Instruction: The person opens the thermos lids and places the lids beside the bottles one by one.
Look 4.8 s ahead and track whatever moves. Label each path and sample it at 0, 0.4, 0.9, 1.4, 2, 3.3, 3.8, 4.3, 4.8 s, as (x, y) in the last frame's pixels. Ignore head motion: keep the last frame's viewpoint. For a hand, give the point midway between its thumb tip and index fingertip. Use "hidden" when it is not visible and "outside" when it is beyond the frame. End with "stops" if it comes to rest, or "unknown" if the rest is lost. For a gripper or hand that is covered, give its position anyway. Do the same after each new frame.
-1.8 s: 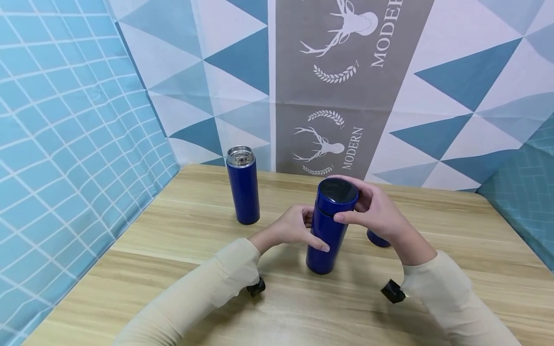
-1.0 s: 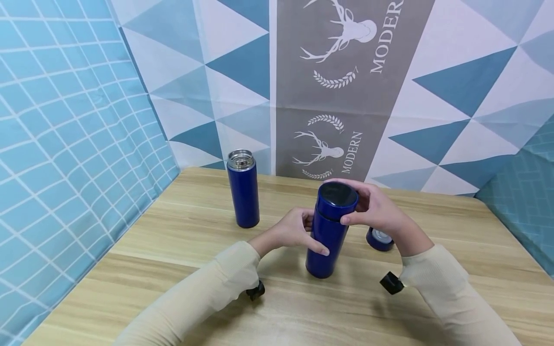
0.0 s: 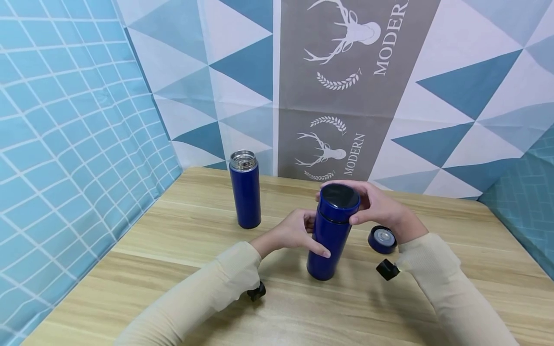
blue thermos bottle: (328, 247) (328, 247) (328, 247) (328, 247) (329, 247) (327, 247) (328, 245) (322, 234) (314, 220)
blue thermos lid with black top: (339, 202) (339, 201) (339, 201) (339, 201) (340, 202) (343, 193) (359, 178) (365, 187) (362, 201)
left hand: (326, 241) (326, 242) (326, 241) (326, 241) (327, 240) (325, 241) (325, 241) (320, 230) (312, 216)
right hand: (330, 204) (330, 204) (334, 202) (332, 206) (334, 206) (336, 196) (353, 176) (363, 186) (358, 195)

